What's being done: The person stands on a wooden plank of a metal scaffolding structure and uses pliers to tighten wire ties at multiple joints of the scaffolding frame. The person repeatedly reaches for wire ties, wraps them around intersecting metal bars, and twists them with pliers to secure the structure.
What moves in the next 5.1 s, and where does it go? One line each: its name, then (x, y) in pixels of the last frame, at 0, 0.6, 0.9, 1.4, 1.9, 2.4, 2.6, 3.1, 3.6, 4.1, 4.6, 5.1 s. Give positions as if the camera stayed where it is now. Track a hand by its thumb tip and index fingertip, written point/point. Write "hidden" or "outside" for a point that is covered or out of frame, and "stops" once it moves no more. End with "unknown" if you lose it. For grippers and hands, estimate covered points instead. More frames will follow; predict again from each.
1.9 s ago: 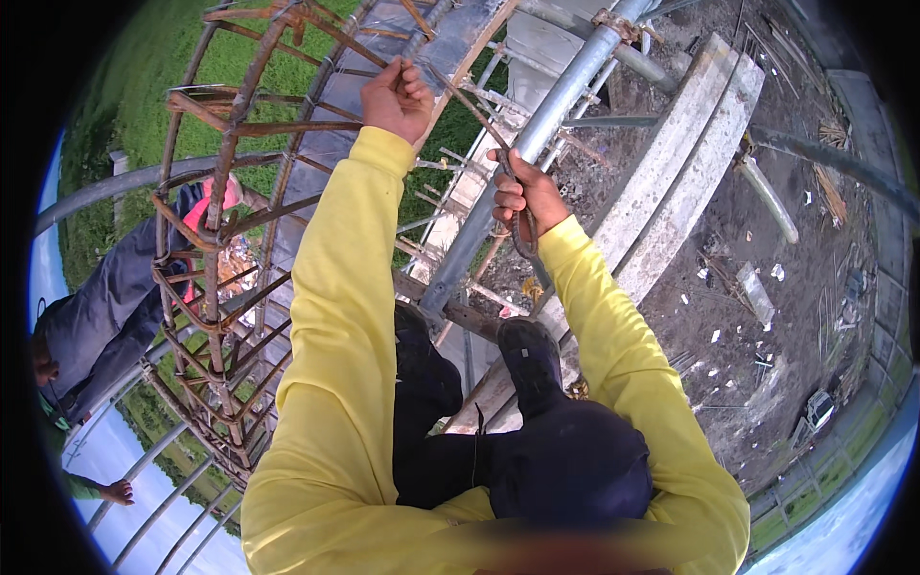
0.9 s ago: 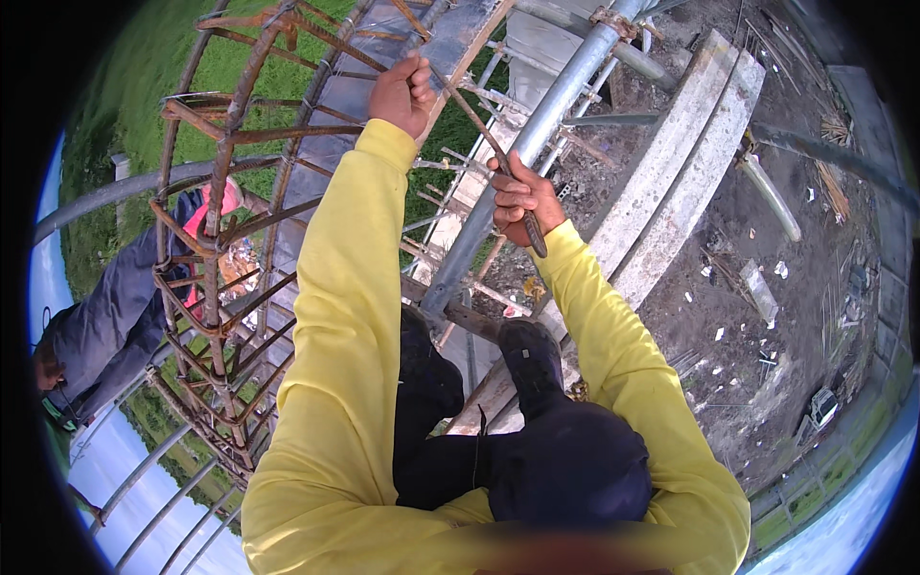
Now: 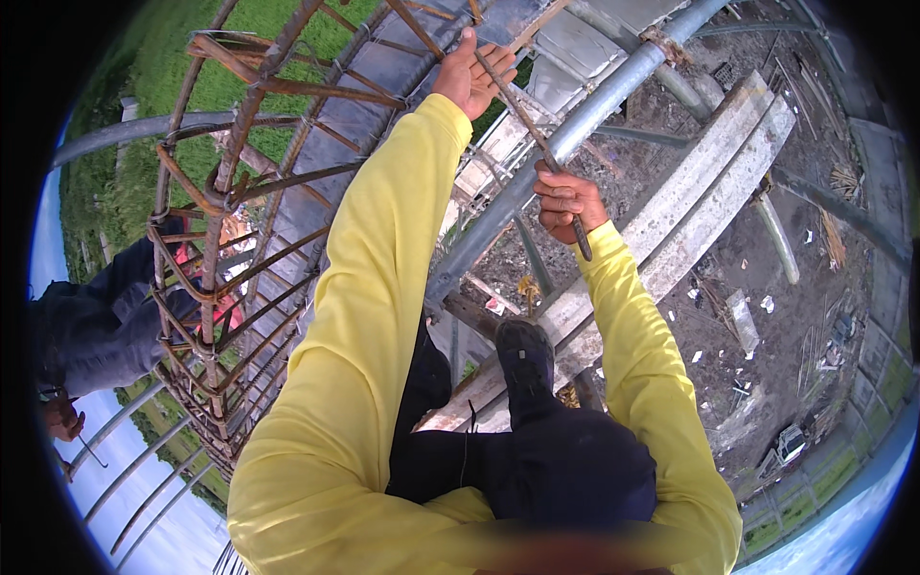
metal rebar tying hook with looped handle: (542, 144) (532, 125) (531, 125) (554, 123) (558, 135) (539, 148) (547, 135) (598, 65) (536, 139) (552, 144) (650, 200) (667, 216)
left hand: (466, 33)/(490, 42) (478, 44)/(487, 49) (479, 44)/(489, 48) (473, 50)/(482, 51) (477, 48)/(485, 54) (495, 47)/(503, 54) (494, 46)/(502, 55) (478, 58)/(490, 65) (482, 53)/(484, 70) (484, 117)/(484, 113) (172, 118)/(200, 98) (172, 224)/(161, 200)
right hand: (545, 170)/(554, 172) (570, 169)/(569, 153) (564, 170)/(568, 158) (575, 158)/(576, 166) (568, 149)/(567, 175) (574, 189)/(574, 176) (576, 183)/(590, 169) (621, 97)/(641, 118) (555, 170)/(545, 193) (551, 175)/(545, 188) (642, 260)/(660, 243) (638, 260)/(659, 243)

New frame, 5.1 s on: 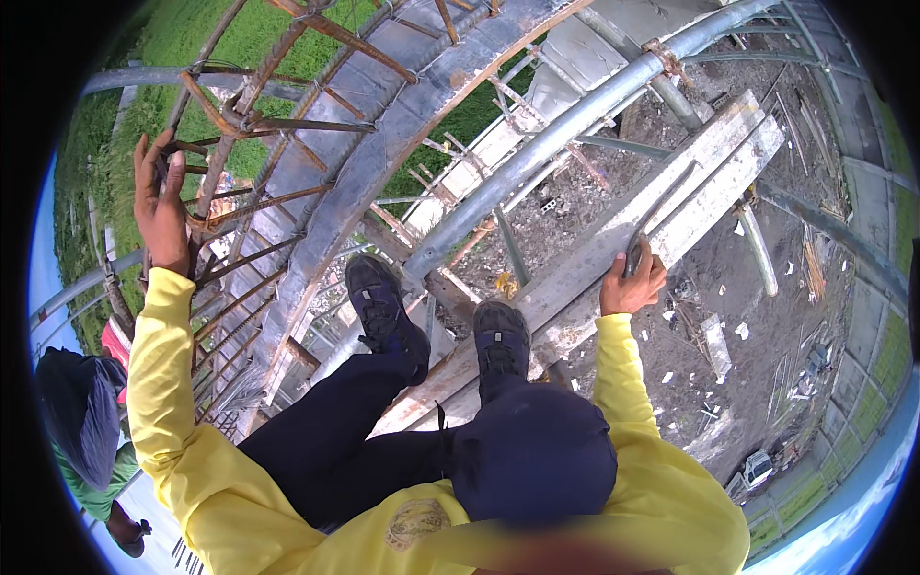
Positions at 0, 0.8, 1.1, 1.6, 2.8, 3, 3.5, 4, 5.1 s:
metal rebar tying hook with looped handle: (651, 214) (652, 197) (652, 197) (652, 197) hidden hidden hidden outside (169, 279)
left hand: (175, 155)/(169, 132) (188, 154)/(180, 126) (190, 153)/(180, 127) (190, 154)/(183, 124) (239, 106)/(244, 90) (243, 90)/(242, 71) (223, 211)/(215, 179) (158, 266)/(157, 247) (184, 296)/(187, 290)
right hand: (620, 256)/(642, 241) (498, 34)/(487, 42) (526, 32)/(479, 35) (511, 25)/(469, 27) (596, 194)/(621, 181) (635, 228)/(664, 221) (613, 170)/(638, 162) (334, 50)/(346, 8) (204, 241)/(188, 233)

